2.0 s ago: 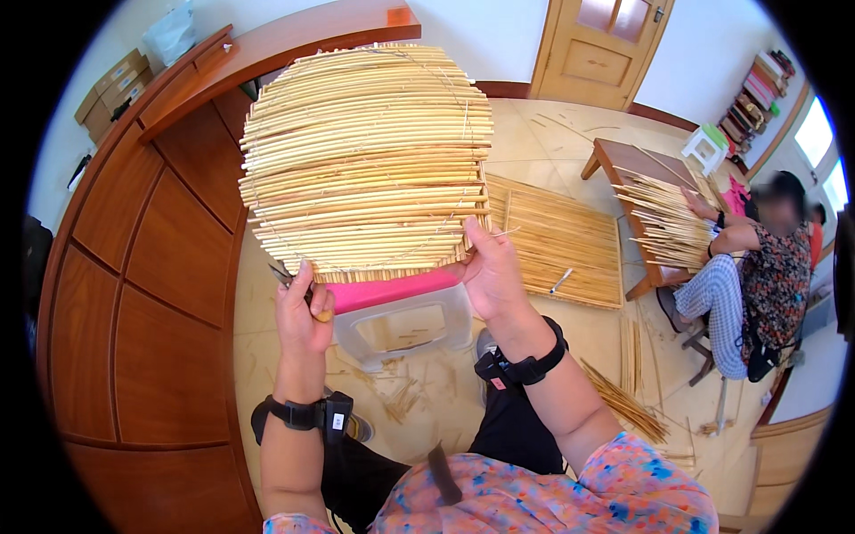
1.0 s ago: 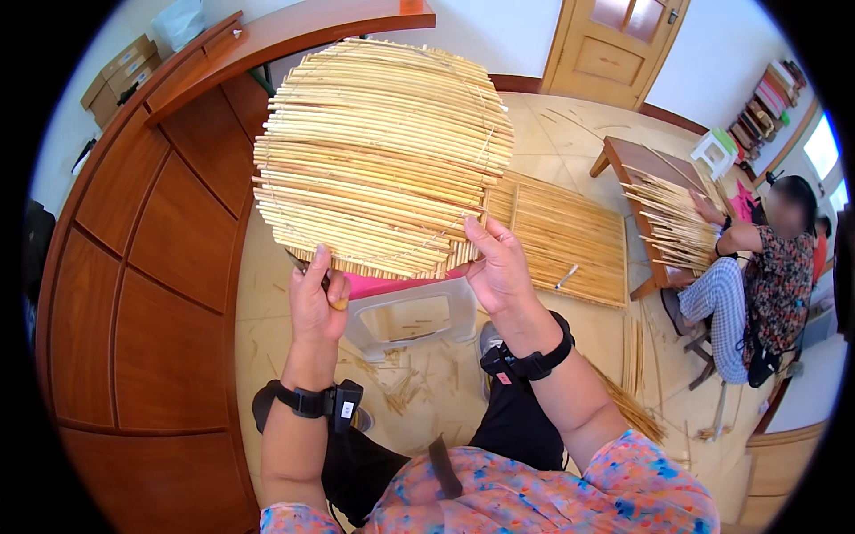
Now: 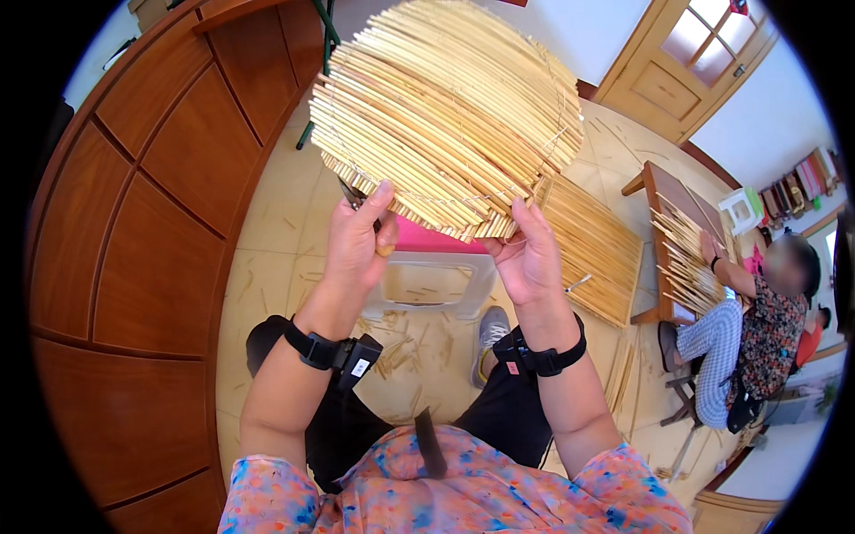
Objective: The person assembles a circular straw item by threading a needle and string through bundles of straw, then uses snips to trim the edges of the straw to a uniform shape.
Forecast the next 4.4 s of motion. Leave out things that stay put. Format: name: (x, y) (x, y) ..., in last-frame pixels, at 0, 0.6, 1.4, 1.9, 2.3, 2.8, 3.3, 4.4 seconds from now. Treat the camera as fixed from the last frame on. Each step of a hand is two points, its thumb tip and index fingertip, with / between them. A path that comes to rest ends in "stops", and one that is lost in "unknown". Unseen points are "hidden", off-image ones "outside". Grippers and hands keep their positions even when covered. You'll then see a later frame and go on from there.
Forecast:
round straw mat: (448, 116) (455, 101) (463, 97) (472, 97) (447, 94) (449, 94) (452, 104) (423, 110)
small metal snips: (359, 206) (372, 207) (372, 206) (328, 195) (309, 174) (314, 174) (268, 164) (264, 142)
left hand: (388, 185)/(388, 183) (409, 199)/(404, 195) (416, 202)/(409, 196) (334, 169)/(359, 175) (343, 155)/(344, 152) (347, 156)/(347, 154) (280, 135)/(299, 138) (282, 121)/(294, 124)
right hand: (517, 201)/(503, 184) (492, 212)/(488, 188) (480, 212)/(484, 188) (495, 214)/(503, 188) (493, 216)/(497, 194) (496, 210)/(501, 183) (500, 209)/(501, 184) (509, 210)/(508, 179)

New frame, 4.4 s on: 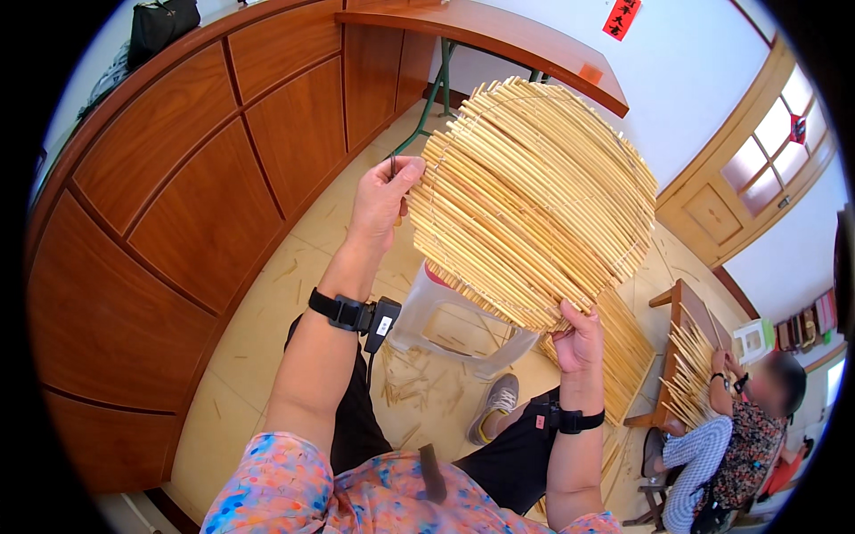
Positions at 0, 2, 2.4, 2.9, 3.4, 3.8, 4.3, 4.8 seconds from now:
left hand: (416, 164)/(422, 169) (399, 168)/(413, 166) stops

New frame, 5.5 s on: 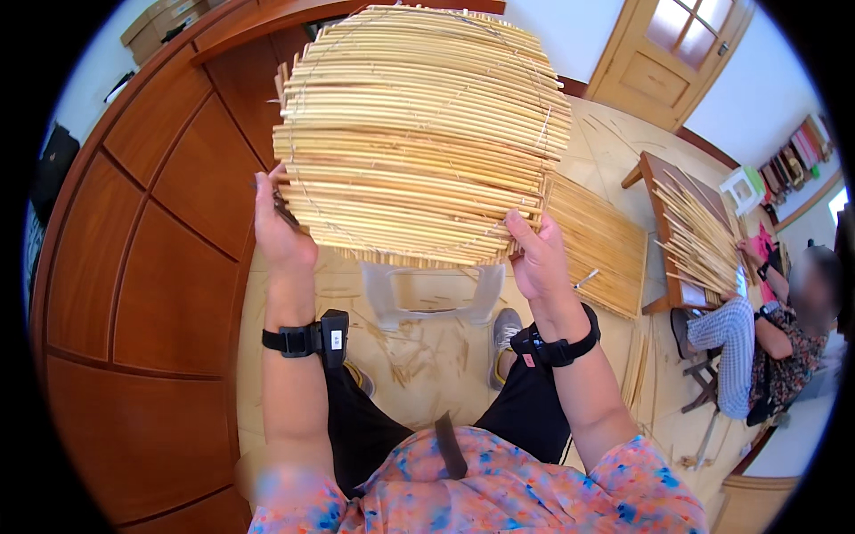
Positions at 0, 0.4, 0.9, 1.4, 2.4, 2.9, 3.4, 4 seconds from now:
round straw mat: (421, 135) (430, 132) (428, 129) (429, 128) (414, 131) (416, 130) (438, 117) (621, 105)
small metal snips: (285, 211) (297, 198) (289, 197) (288, 196) (263, 198) hidden hidden hidden
left hand: (259, 176)/(287, 162) (315, 177)/(325, 159) (309, 176)/(316, 157) (311, 176)/(316, 155) (284, 177)/(300, 161) (287, 178)/(300, 163) (316, 160)/(321, 147) (569, 115)/(548, 95)
right hand: (511, 213)/(503, 196) (511, 206)/(500, 188) (506, 215)/(494, 193) (507, 223)/(499, 192) (476, 210)/(469, 177) (473, 206)/(471, 171) (498, 204)/(504, 187) (650, 196)/(674, 172)

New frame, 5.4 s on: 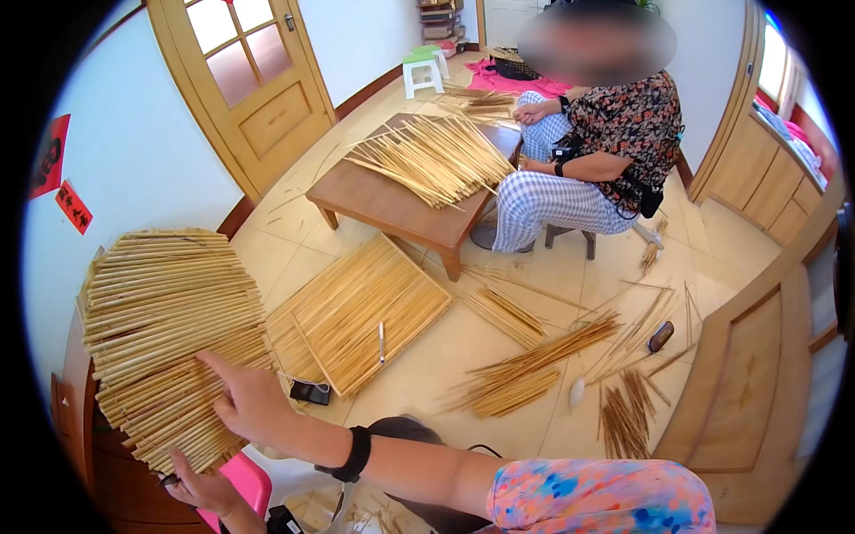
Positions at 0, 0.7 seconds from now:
small metal snips: (171, 481) (174, 462)
left hand: (186, 447)/(161, 444) (181, 433)/(171, 419)

